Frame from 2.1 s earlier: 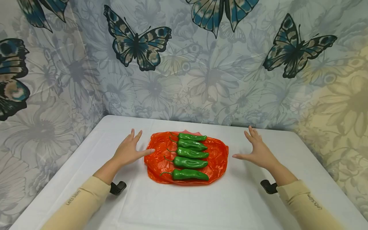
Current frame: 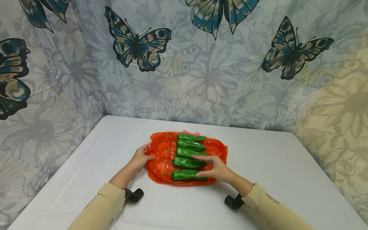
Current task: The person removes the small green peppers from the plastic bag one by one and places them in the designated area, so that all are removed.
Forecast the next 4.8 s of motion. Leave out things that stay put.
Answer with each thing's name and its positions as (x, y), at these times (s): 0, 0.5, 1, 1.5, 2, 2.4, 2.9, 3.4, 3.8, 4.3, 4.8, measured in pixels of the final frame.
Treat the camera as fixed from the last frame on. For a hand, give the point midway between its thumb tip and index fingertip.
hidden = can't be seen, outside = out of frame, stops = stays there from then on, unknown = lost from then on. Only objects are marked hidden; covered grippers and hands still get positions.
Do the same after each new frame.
green pepper: (189, 174) (189, 174) (188, 174) (188, 175) (188, 175) (188, 175) (188, 175) (189, 174) (190, 172) (199, 164) (216, 153)
right hand: (199, 166) (195, 171) (193, 175) (194, 177) (194, 177) (194, 177) (194, 176) (196, 175) (197, 172) (206, 165) (223, 153)

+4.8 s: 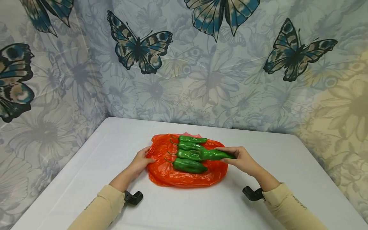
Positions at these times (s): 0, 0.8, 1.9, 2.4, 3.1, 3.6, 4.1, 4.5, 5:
green pepper: (217, 155) (235, 142) (242, 142) (246, 142) stops
right hand: (224, 155) (245, 143) (253, 142) (257, 143) stops

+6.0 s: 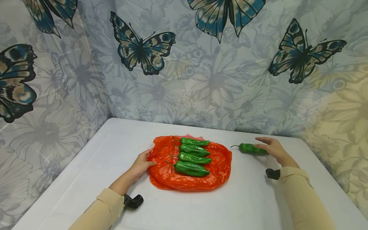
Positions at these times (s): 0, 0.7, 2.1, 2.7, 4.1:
right hand: (261, 141) (259, 140) (237, 142) (225, 145) (196, 160)

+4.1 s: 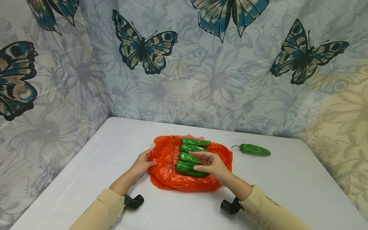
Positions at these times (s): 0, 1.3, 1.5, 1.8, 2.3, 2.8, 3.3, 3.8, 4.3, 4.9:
right hand: (197, 160) (196, 166) (196, 167) (197, 169) (197, 170) (197, 171) (197, 170) (195, 170) (197, 167) (204, 167)

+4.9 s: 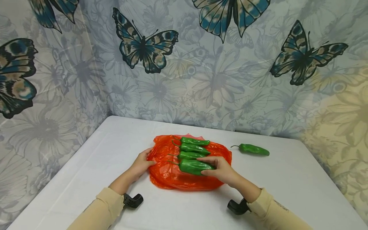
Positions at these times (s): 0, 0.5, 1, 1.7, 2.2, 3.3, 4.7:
plump green pepper: (196, 167) (205, 166) (220, 166) (236, 164) (243, 162) (249, 159) (257, 159)
right hand: (204, 166) (212, 165) (228, 165) (246, 163) (252, 161) (257, 158) (265, 159)

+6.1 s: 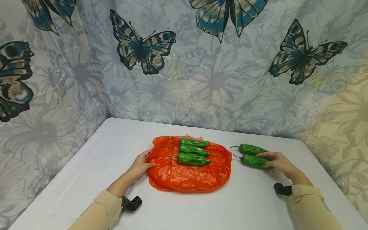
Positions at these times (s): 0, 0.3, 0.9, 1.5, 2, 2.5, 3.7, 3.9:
right hand: (265, 162) (265, 162) (265, 161) (266, 159) (267, 154) (265, 151) (247, 145) (243, 145)

